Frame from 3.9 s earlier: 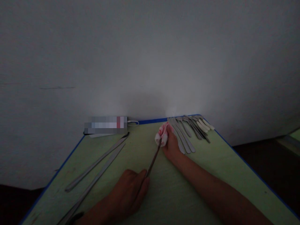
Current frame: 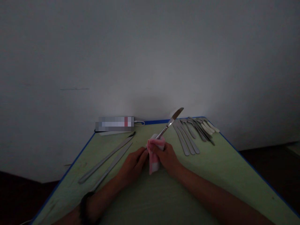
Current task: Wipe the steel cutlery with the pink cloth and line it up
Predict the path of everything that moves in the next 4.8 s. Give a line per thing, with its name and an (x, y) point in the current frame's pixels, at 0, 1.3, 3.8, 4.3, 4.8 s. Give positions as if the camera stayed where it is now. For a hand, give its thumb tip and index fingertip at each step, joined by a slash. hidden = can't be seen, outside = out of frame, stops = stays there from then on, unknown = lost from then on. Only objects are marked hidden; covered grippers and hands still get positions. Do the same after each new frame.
pink and white cloth: (154, 153) (185, 120) (155, 156) (159, 147) (166, 146)
steel table knife: (163, 132) (171, 140) (163, 133) (169, 136) (172, 138)
left hand: (148, 153)/(148, 160) (156, 164)/(155, 174) (150, 152)/(151, 166) (157, 161)/(161, 154) (164, 145)/(167, 141)
right hand: (150, 146)/(149, 143) (189, 109)/(186, 112) (156, 141)/(152, 139) (167, 142)/(170, 143) (173, 138)/(174, 137)

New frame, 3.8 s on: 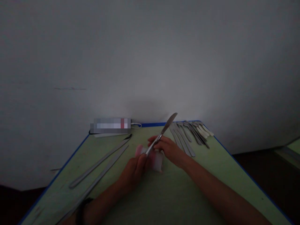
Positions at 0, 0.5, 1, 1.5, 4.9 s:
pink and white cloth: (152, 159) (156, 150) (163, 149) (156, 155) (151, 145)
steel table knife: (160, 136) (167, 140) (172, 142) stops
steel table knife: (101, 176) (101, 176) (101, 176) (101, 176) (122, 171)
left hand: (147, 155)/(148, 170) (154, 164)/(158, 157) (162, 148)/(164, 144) (171, 143)/(169, 132) (125, 170)/(125, 168)
right hand: (153, 144)/(150, 142) (164, 145)/(166, 146) (170, 141)/(171, 140) (181, 151)/(179, 142) (153, 149)/(156, 145)

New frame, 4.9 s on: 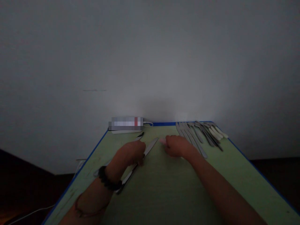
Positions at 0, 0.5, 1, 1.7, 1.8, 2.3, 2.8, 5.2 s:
pink and white cloth: (164, 142) (174, 129) (178, 117) (179, 115) (175, 117) (191, 110) (171, 119) (166, 118)
steel table knife: (137, 164) (143, 161) (146, 154) (163, 127) (165, 128) (176, 131) (170, 124) (165, 119)
left hand: (140, 164)/(140, 162) (147, 163)/(146, 158) (151, 154)/(148, 157) (163, 133)/(163, 134) (165, 135)/(162, 135) (173, 146)/(167, 158) (168, 136)/(166, 147) (167, 130)/(162, 144)
right hand: (166, 146)/(168, 144) (177, 124)/(175, 123) (182, 111)/(181, 109) (187, 105)/(181, 106) (180, 109)/(181, 108) (196, 103)/(194, 101) (179, 110)/(169, 112) (173, 113)/(166, 121)

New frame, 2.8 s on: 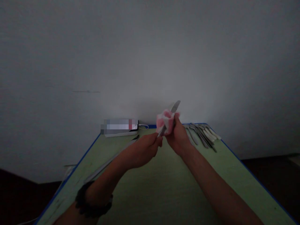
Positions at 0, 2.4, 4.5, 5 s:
pink and white cloth: (166, 122) (161, 121) (158, 136) (158, 130)
steel table knife: (165, 127) (161, 122) hidden (156, 147)
left hand: (163, 139)/(160, 150) (162, 133)/(156, 147) unknown
right hand: (173, 113)/(164, 115) (167, 116)/(160, 124) (162, 130)/(157, 137) (161, 126)/(157, 133)

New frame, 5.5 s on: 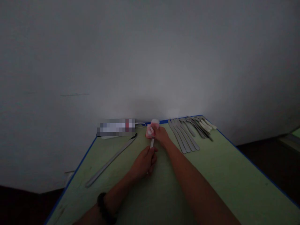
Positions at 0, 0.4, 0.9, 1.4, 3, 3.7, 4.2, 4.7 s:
pink and white cloth: (152, 129) (153, 127) (155, 133) (151, 134) (158, 129) (156, 133) (164, 129) (162, 129)
steel table knife: (152, 144) (150, 145) (152, 153) (146, 153) (155, 144) (154, 143) (162, 146) (157, 147)
left hand: (156, 148)/(158, 152) (154, 145)/(157, 148) (155, 146)/(157, 152) (152, 157)/(153, 151) (158, 148)/(161, 150) (154, 152)/(152, 152) (161, 160)/(159, 156) (160, 155)/(156, 161)
right hand: (152, 125)/(153, 133) (155, 123)/(152, 131) (157, 129)/(154, 136) (151, 130)/(150, 137) (162, 125)/(153, 130) (156, 130)/(150, 135) (168, 124)/(161, 128) (165, 123)/(158, 129)

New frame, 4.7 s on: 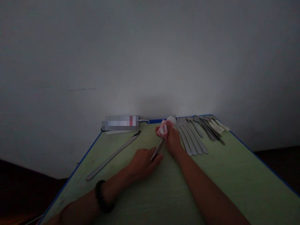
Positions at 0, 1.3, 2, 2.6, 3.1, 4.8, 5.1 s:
pink and white cloth: (165, 128) (159, 131) (156, 133) (156, 133) (154, 134) hidden (162, 127)
steel table knife: (159, 147) (159, 133) (158, 133) (156, 135) (156, 135) (162, 148) (157, 147)
left hand: (162, 156)/(157, 162) (158, 146)/(157, 157) (158, 147)/(154, 161) (159, 146)/(154, 161) (159, 147)/(153, 162) (163, 156)/(160, 164) (159, 147)/(163, 151)
right hand: (169, 121)/(161, 127) (160, 125)/(154, 133) (155, 129)/(156, 139) (153, 130)/(153, 139) (152, 131)/(153, 140) unknown

